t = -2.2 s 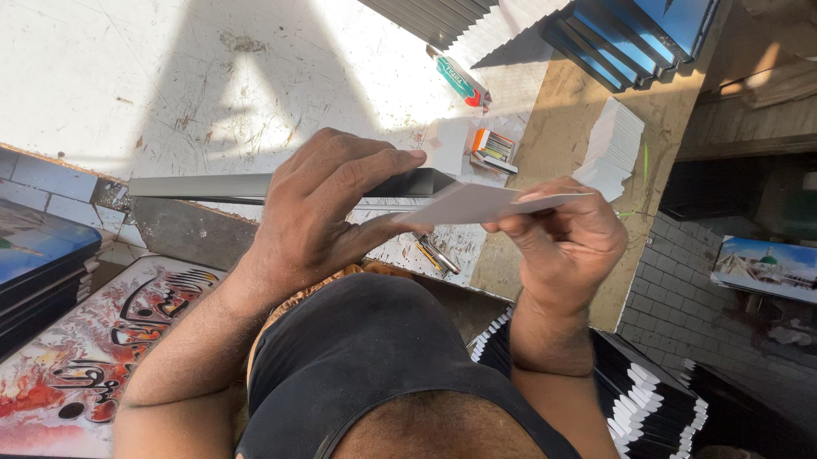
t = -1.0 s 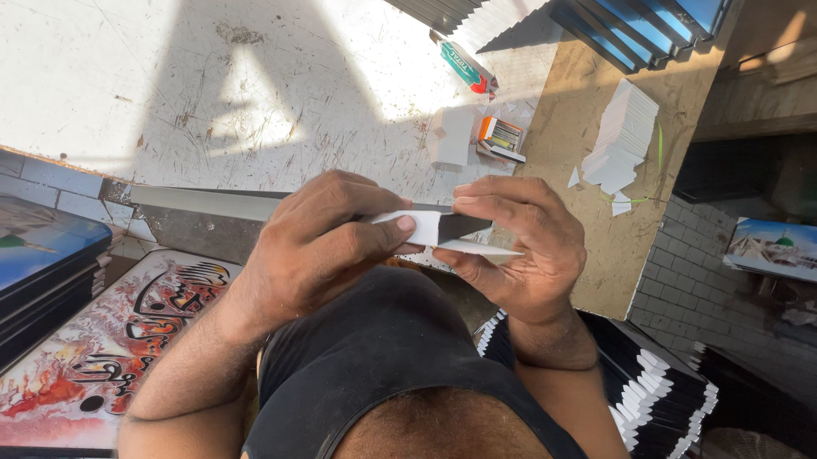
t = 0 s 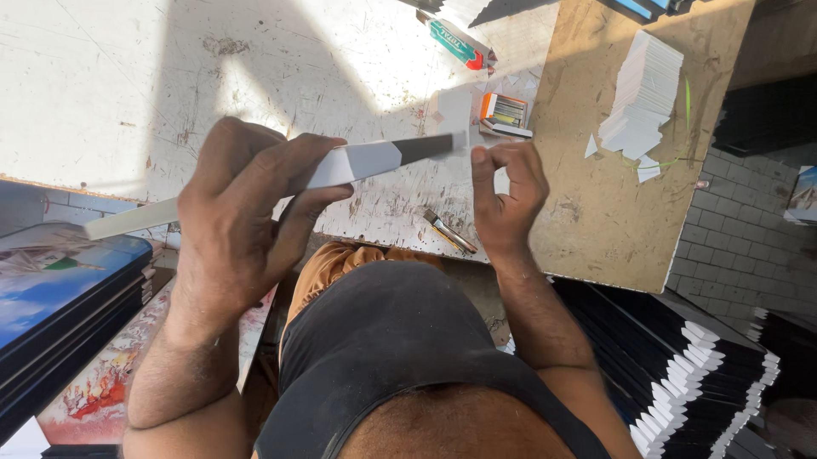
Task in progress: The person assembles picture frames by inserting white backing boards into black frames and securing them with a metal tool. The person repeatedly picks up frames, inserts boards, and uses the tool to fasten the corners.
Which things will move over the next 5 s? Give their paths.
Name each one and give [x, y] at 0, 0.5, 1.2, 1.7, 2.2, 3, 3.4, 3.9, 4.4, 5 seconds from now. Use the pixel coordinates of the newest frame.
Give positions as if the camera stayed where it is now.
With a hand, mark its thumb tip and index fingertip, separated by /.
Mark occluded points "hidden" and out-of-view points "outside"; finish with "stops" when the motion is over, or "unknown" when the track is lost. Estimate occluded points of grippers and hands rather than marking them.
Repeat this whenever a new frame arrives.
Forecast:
black picture frame with white back: [274, 185] [254, 167] [253, 170] [257, 172] [262, 173] [255, 166] [248, 231] [211, 215] [184, 216] [187, 227]
metal stapler: [448, 231] [433, 223] [414, 215] [414, 217] [412, 216] [446, 232] [421, 248] [421, 248] [421, 248] hidden
white paper corner protector: [357, 163] [386, 196] hidden hidden hidden [389, 185] [411, 163] hidden hidden hidden
white paper corner protector: hidden hidden hidden hidden hidden hidden hidden [431, 98] [322, 184] [305, 210]
left hand: [344, 192]/[326, 148] [388, 208]/[380, 203] [390, 215]/[378, 210] [393, 215]/[381, 211] [396, 215]/[386, 208] [206, 270]/[202, 267] [195, 304]/[200, 291] [251, 209]/[214, 173] [317, 211]/[257, 146] [317, 248]/[292, 220]
right hand: [477, 151]/[483, 163] [416, 233]/[439, 227] [400, 223]/[421, 220] [397, 224]/[422, 222] [400, 221]/[424, 220] [431, 217]/[460, 221] [448, 155]/[460, 142] [465, 104]/[461, 102] [368, 191]/[380, 165] [361, 226]/[369, 199]

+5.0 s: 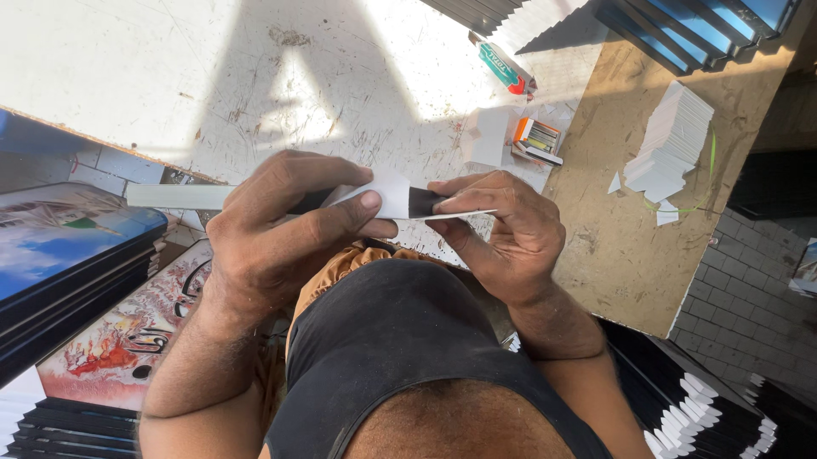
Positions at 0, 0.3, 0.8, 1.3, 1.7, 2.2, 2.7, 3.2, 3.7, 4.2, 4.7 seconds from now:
black picture frame with white back: [287, 200] [293, 205] [316, 194] [307, 138] [317, 132] [326, 129] [327, 135] [326, 134] [334, 130] [343, 128] [359, 149]
metal stapler: hidden hidden hidden [485, 232] [474, 230] [455, 224] [448, 221] [451, 222] [452, 222] [497, 245] [497, 245]
white paper corner protector: hidden hidden hidden [405, 65] hidden hidden hidden hidden [382, 33] [391, 33] [403, 64]
white paper corner protector: [389, 200] [410, 236] [429, 248] [415, 170] [417, 192] hidden hidden hidden hidden [431, 201] [494, 163]
left hand: [397, 236]/[384, 206] [405, 266]/[385, 233] [415, 274]/[421, 223] [404, 202]/[404, 178] [418, 210]/[412, 204] [428, 218]/[416, 210] [430, 220]/[418, 212] [430, 221]/[421, 212] [430, 220]/[423, 210] [331, 237]/[325, 234] [314, 228]/[312, 221]
right hand: [431, 223]/[446, 199] [429, 248]/[429, 222] [416, 202]/[419, 233] [464, 235]/[488, 223] [462, 238]/[483, 237] [441, 229]/[461, 228] [433, 230]/[459, 233] [434, 231]/[458, 233] [439, 230]/[457, 228] [484, 211]/[505, 212] [521, 155]/[525, 156]

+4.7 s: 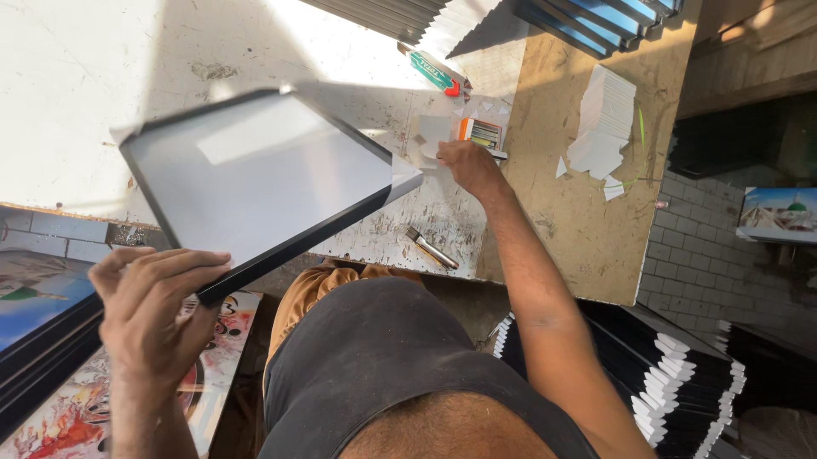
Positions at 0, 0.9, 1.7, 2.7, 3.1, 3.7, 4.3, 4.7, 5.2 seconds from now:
black picture frame with white back: [255, 185] [255, 243] [260, 257] [236, 214] [253, 189] [244, 183] [250, 183] [252, 183] [224, 187]
metal stapler: [431, 249] [431, 249] [431, 249] [431, 249] [412, 236] [410, 238] [396, 228] [397, 230] [419, 236]
white paper corner protector: [286, 89] hidden hidden hidden [130, 147] [114, 147] [117, 146] [123, 145] [92, 151]
white paper corner protector: [403, 179] [84, 274] [87, 273] [62, 237] [179, 287] [190, 282] [195, 281] [196, 279] [170, 286]
white paper corner protector: [431, 138] [409, 221] [361, 249] [385, 191] [381, 213] hidden hidden hidden [350, 216]
left hand: [218, 280]/[212, 274] [388, 281]/[342, 207] [367, 277]/[349, 255] [371, 216]/[366, 182] [383, 227]/[379, 221] [376, 233]/[363, 224] [381, 230]/[369, 222] [381, 231]/[369, 221] [351, 237]/[342, 218]
right hand: [443, 157]/[447, 157] [443, 234]/[468, 210] [410, 266]/[427, 226] [457, 177]/[459, 175] [402, 243]/[423, 243] [400, 245]/[419, 246] [386, 233]/[404, 237] [385, 233]/[406, 238] [401, 241]/[423, 230]

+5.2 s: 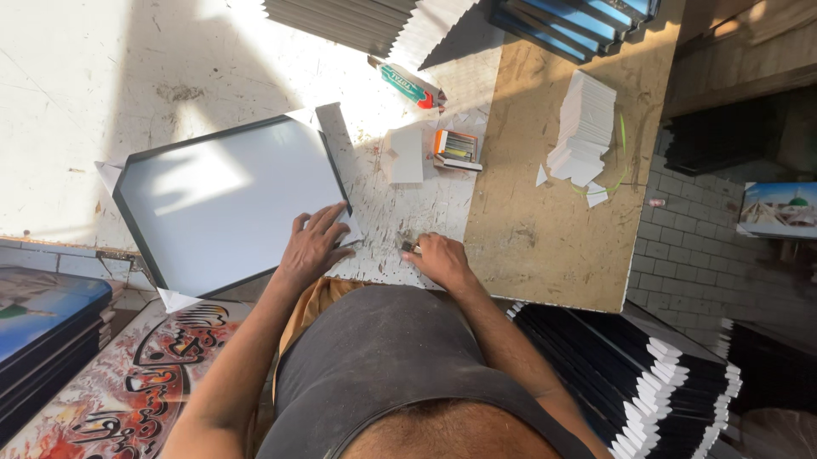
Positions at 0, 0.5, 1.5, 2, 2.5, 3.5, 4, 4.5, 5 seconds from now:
black picture frame with white back: [230, 207] [205, 200] outside outside outside hidden hidden outside outside
black framed mosque picture: hidden outside outside outside outside outside outside outside [629, 23]
white paper corner protector: [177, 301] [65, 300] hidden hidden hidden hidden hidden hidden hidden
white paper corner protector: [351, 232] [326, 217] outside outside outside outside outside outside outside
left hand: [352, 252]/[343, 234] [303, 250]/[294, 236] outside [401, 335]/[409, 327] [290, 256]/[252, 229] [309, 266]/[250, 209] [299, 260]/[241, 201] [292, 244]/[231, 176] [293, 246]/[235, 181]
right hand: [401, 256]/[423, 245] [378, 234]/[393, 186] outside outside outside outside outside outside [612, 100]/[594, 105]

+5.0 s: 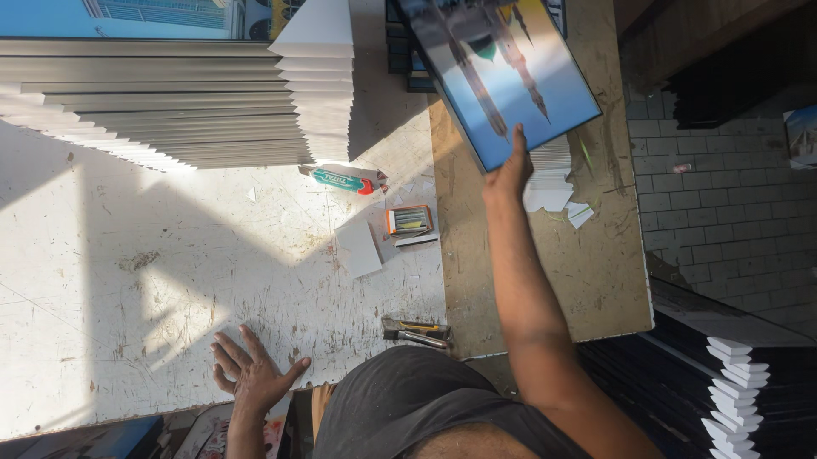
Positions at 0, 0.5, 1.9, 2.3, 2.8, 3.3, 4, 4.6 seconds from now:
black framed mosque picture: [498, 64] [558, 185] [167, 392] [178, 363] [242, 322] [296, 302] [251, 344] [226, 400]
white paper corner protector: hidden hidden [333, 228] [341, 224] [348, 254] [356, 255] [325, 303] [297, 359]
left hand: [310, 363]/[241, 328] [288, 326]/[235, 297] [272, 357]/[253, 334] [299, 317]/[286, 301] [345, 295]/[312, 250] [357, 264]/[350, 248] [331, 312]/[318, 296] [297, 369]/[279, 352]
right hand: [518, 125]/[510, 130] [626, 260]/[631, 233] [349, 234]/[348, 238] [361, 225]/[359, 218] [372, 271]/[378, 257] [371, 269]/[379, 253] [329, 276]/[329, 294] [302, 295]/[316, 298]

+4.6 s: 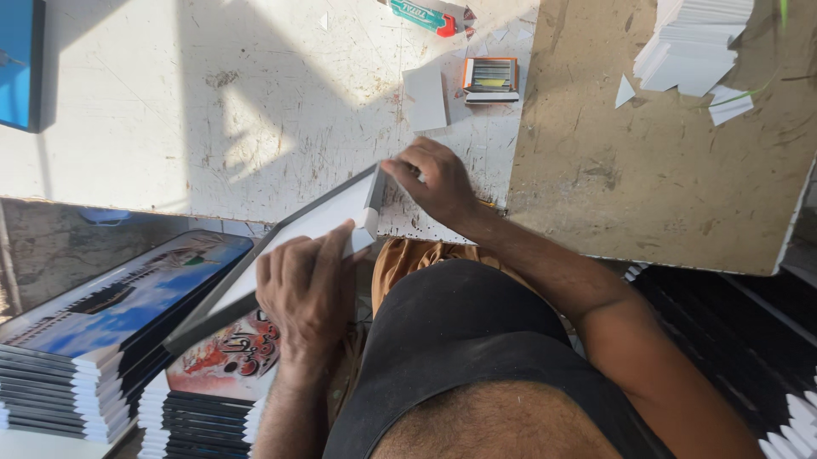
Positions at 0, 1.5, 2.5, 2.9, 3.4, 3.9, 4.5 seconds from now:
black framed mosque picture: [287, 249] [313, 207] [317, 199] [313, 200] [278, 269] [262, 286] [271, 280]
metal stapler: hidden [427, 228] [428, 237] [432, 241] [411, 289] stops
white paper corner protector: [363, 232] hidden [425, 209] [425, 220] [386, 209] [402, 285] hidden
white paper corner protector: hidden hidden hidden hidden hidden [466, 93] [375, 274]
left hand: [361, 242]/[346, 219] [437, 221]/[423, 221] [433, 234]/[415, 221] [343, 293]/[345, 290] [246, 356]/[227, 330] [326, 289]/[285, 256] [365, 300]/[302, 252]
right hand: [385, 168]/[398, 175] [450, 223]/[473, 214] [457, 228]/[479, 220] [459, 222]/[490, 208] [467, 146]/[471, 136] [489, 101]/[490, 95] [427, 270]/[436, 247]

